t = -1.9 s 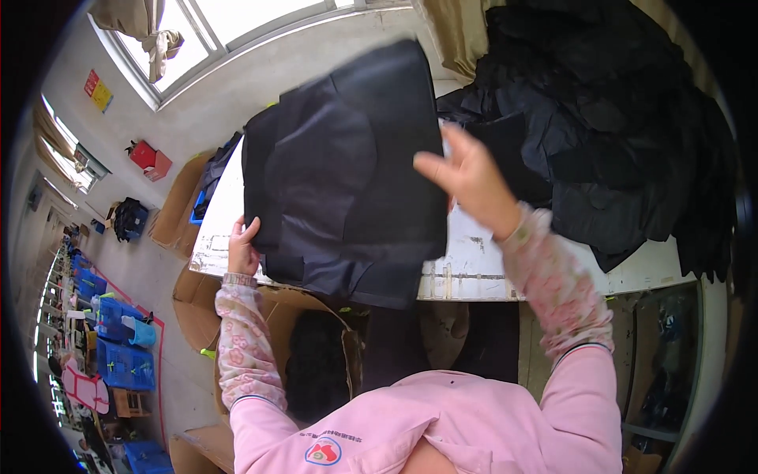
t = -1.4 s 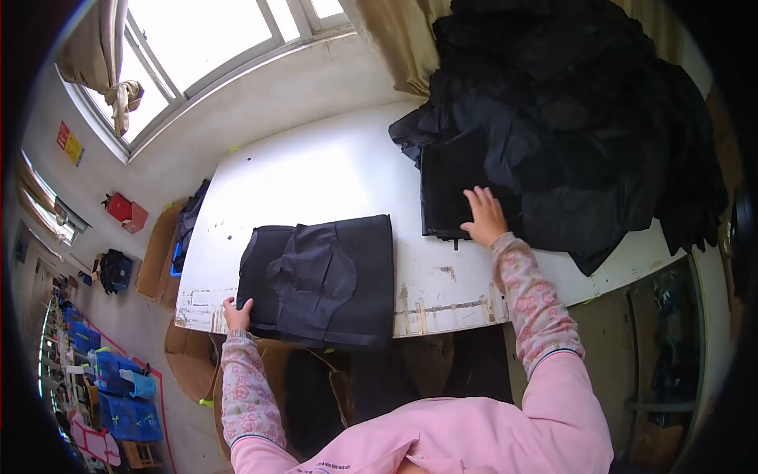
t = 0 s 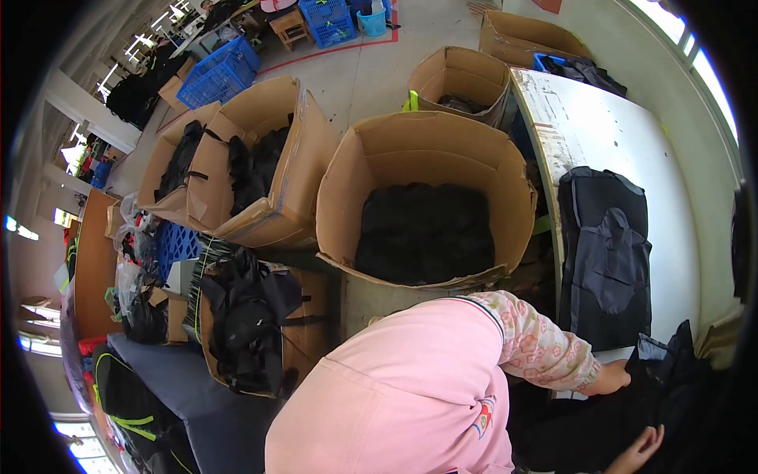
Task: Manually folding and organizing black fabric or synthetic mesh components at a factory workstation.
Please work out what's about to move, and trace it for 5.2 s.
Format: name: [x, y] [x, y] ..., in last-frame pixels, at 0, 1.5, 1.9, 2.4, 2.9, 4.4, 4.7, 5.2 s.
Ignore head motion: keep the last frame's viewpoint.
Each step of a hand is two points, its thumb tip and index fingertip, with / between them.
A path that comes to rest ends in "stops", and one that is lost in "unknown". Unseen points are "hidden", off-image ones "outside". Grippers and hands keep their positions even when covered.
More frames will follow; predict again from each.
black mesh fabric panel: [598, 421] [618, 427] [616, 433] [629, 461] [659, 423] [651, 444] [654, 466] [655, 465]
left hand: [627, 386]/[626, 380] [621, 411]/[626, 415] [648, 378]/[654, 381] [606, 365]/[612, 361] [589, 379]/[592, 376] [674, 434]/[690, 415] unknown
right hand: [652, 425]/[664, 423] [628, 447]/[643, 445] [622, 446]/[629, 445] [652, 469]/[651, 468] unknown

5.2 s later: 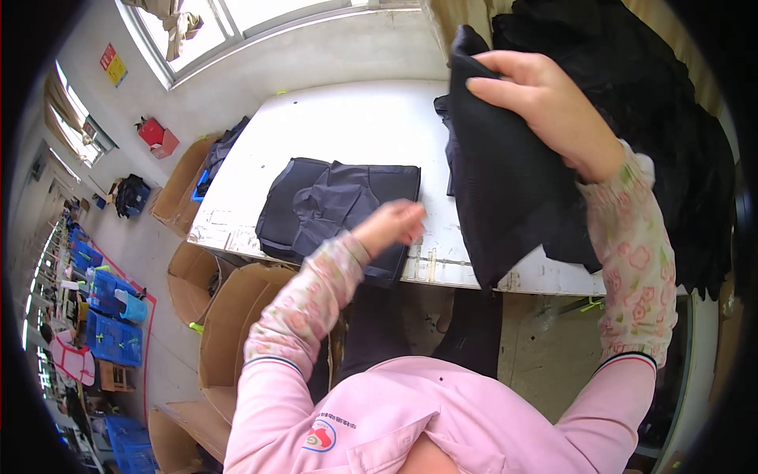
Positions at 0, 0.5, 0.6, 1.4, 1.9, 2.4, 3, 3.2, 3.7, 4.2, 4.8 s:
black mesh fabric panel: [503, 178] [386, 142] [367, 158] [337, 210] stops
black mesh fabric panel: hidden hidden hidden [501, 166] [483, 195] [483, 205] [461, 214] [459, 239] [462, 272] [446, 246] [491, 221]
left hand: [417, 206]/[422, 214] [300, 198]/[316, 196] [285, 187]/[300, 186] [375, 265]/[372, 231] [400, 248]/[400, 211] [455, 215]/[457, 206] [453, 247]/[460, 207] [423, 210]/[440, 199] [446, 259]/[466, 241] [396, 197]/[408, 183] [388, 221]/[401, 227]
right hand: [473, 90]/[460, 77] [344, 7]/outside [389, 46]/[380, 28] [461, 208]/[470, 193] [484, 232]/[481, 226] [518, 190]/[524, 158] [471, 234]/[461, 223] [511, 208]/[505, 200] [514, 187]/[512, 179] [502, 228]/[505, 210] [540, 173]/[543, 171]

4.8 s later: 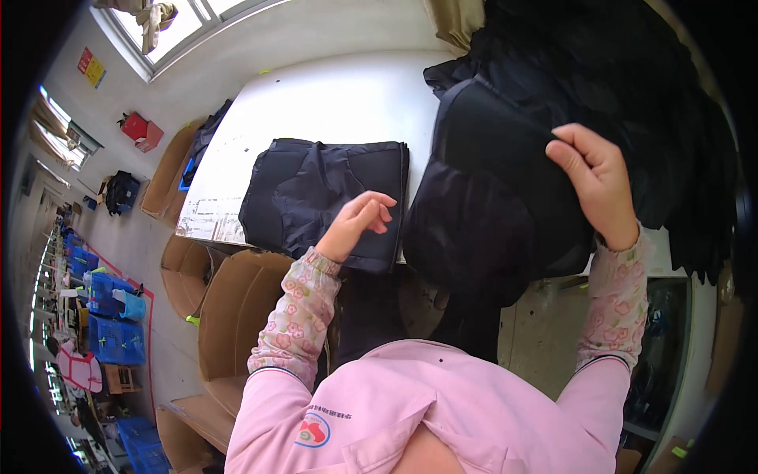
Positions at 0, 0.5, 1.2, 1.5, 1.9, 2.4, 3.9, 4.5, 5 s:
black mesh fabric panel: [491, 201] [513, 161] [461, 206] [519, 156] [320, 186] [318, 129] [372, 107] [300, 161] [330, 151]
left hand: [377, 202]/[392, 208] [462, 244]/[479, 226] [310, 185]/[349, 186] [377, 173]/[398, 177] [417, 223]/[437, 226] [360, 262]/[396, 249] [297, 180]/[307, 174] [348, 184]/[373, 183] [254, 181]/[258, 176]
right hand: [548, 149]/[551, 147] [597, 73]/[574, 67] [578, 159]/[571, 163] [572, 33]/[547, 35] [218, 43]/[254, 31] outside outside [194, 29]/[206, 25] [391, 114]/[397, 89]

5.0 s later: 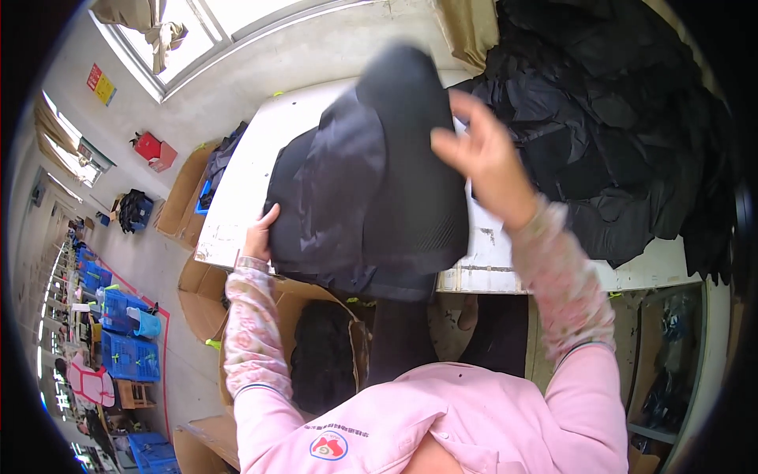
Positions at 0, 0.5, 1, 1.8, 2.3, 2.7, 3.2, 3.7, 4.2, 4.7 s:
black mesh fabric panel: [361, 178] [359, 219] [345, 225] stops
black mesh fabric panel: hidden [602, 212] [573, 237] [487, 285] [488, 273] [522, 294] [505, 286] [525, 255] [503, 176] [465, 258]
left hand: [280, 207]/[284, 202] [397, 260]/[388, 226] [423, 253]/[418, 225] [516, 218]/[502, 198] [480, 221]/[491, 224] [485, 325]/[508, 300] [463, 217]/[479, 208] [434, 233]/[439, 220] [460, 253]/[474, 240] [395, 238]/[447, 268]
right hand: [435, 146]/[436, 118] [446, 236]/[455, 220] [524, 263]/[540, 243] [523, 244]/[514, 228] [532, 260]/[531, 236] [531, 218]/[529, 189] [519, 249]/[523, 232] [571, 181]/[571, 170] [601, 123]/[584, 117] [523, 206]/[531, 208]

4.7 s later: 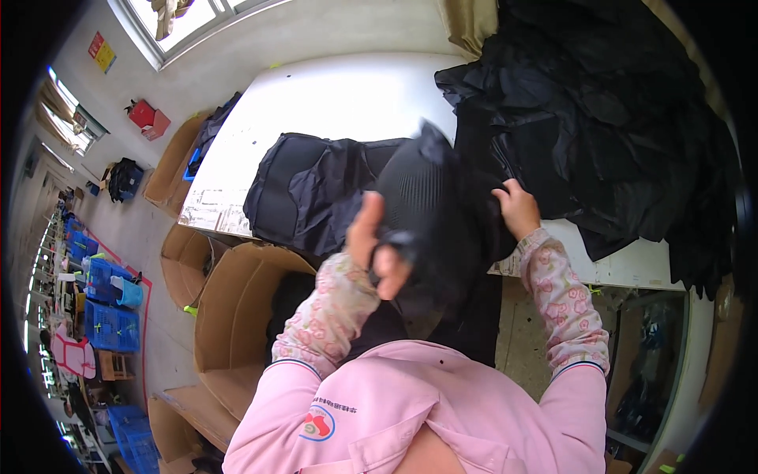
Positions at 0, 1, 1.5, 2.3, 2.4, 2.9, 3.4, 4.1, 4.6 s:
black mesh fabric panel: [438, 225] [349, 184] [341, 187] stops
black mesh fabric panel: hidden hidden hidden [536, 156] [539, 159] [512, 215] [516, 223] [516, 231] [515, 245]
left hand: [371, 197]/[417, 228] [329, 171]/[318, 141] unknown
right hand: [508, 191]/[515, 193] [401, 207]/[416, 194] [414, 171]/[421, 181] [484, 139]/[494, 132] [512, 163]/[532, 148] [506, 230]/[517, 200] [476, 252]/[478, 249] [528, 202]/[537, 173] [513, 227]/[525, 191]

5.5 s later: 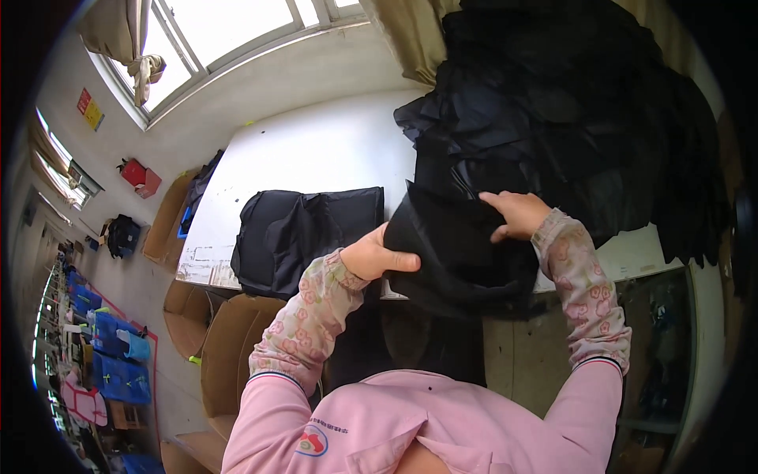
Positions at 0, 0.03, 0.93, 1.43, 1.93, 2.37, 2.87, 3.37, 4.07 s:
black mesh fabric panel: [459, 252] [461, 251] [432, 297] [467, 204] [433, 204] [405, 254] [427, 233] [412, 166] [396, 152]
left hand: [416, 276]/[434, 248] [409, 260]/[427, 234] [401, 245]/[410, 216] [432, 337]/[432, 289] [393, 235]/[416, 223] [320, 226]/[365, 218] [282, 205]/[297, 218] [413, 394]/[458, 366] [370, 189]/[356, 174]
right hand: [492, 200]/[489, 174] [496, 203]/[494, 175] [460, 235]/[459, 222] [509, 101]/[509, 109] [465, 142]/[462, 152] [484, 212]/[489, 217] [533, 171]/[527, 180] [380, 39]/[391, 28] [459, 60]/[460, 60]

